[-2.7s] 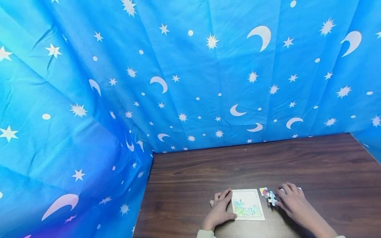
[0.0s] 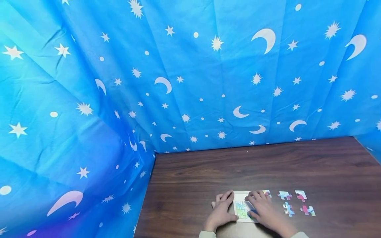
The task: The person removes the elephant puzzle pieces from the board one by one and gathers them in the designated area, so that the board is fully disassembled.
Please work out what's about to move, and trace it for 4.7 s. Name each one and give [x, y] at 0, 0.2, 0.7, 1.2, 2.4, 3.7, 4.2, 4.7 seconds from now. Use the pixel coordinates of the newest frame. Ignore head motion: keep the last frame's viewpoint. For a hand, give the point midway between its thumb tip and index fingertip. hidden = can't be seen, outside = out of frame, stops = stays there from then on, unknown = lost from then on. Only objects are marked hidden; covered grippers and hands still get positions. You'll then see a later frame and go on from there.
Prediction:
light blue edge puzzle piece: [240, 206] [240, 206] [240, 206] [240, 206] [240, 205] [245, 211] [253, 208] [265, 206]
right hand: [248, 206] [246, 206] [245, 207] [246, 207] [249, 204] [247, 212] [256, 209] [266, 207]

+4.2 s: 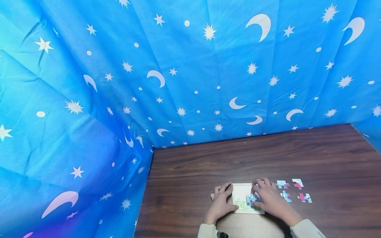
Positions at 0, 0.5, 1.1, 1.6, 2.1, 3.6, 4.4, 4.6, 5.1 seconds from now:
light blue edge puzzle piece: [251, 199] [262, 197] [268, 197] stops
blue and green corner puzzle piece: hidden [255, 205] [255, 205] [255, 205] [255, 205] [254, 204] [259, 200] [263, 198] [274, 197]
left hand: [238, 196] [238, 195] [239, 196] [239, 196] [240, 197] [243, 204] [242, 200] [240, 196] [239, 196]
right hand: [254, 200] [264, 197] [269, 198] [263, 198] [259, 205] [259, 206] [263, 202] [267, 199] [278, 199]

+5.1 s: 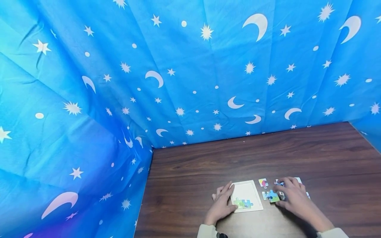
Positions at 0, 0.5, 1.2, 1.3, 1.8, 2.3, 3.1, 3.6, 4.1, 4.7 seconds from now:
blue and green corner puzzle piece: [273, 196] [285, 196] [304, 205] [306, 206] [310, 210] stops
right hand: [277, 198] [289, 199] [308, 205] [309, 207] [313, 211] [314, 212] [288, 198] [266, 197] [252, 201] [245, 205]

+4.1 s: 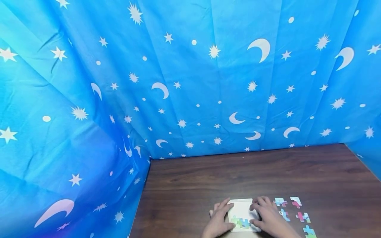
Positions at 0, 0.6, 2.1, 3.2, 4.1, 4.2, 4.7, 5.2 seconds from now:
green and blue edge puzzle piece: [245, 223] [243, 223] [248, 222] [269, 223] [286, 230] [288, 231] stops
right hand: [252, 218] [244, 222] [250, 224] [272, 224] [289, 230] [290, 232] [290, 232] [275, 224]

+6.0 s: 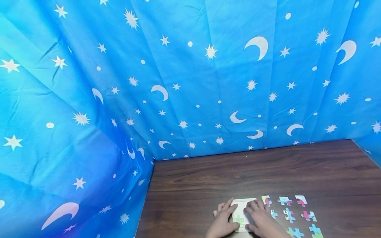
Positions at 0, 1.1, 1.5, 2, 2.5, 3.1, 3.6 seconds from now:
light green corner puzzle piece: [240, 221] [241, 220] [241, 220] [246, 216] [256, 213] [267, 217] [273, 227]
right hand: [246, 220] [245, 222] [246, 222] [250, 217] [259, 216] [271, 220] [277, 229]

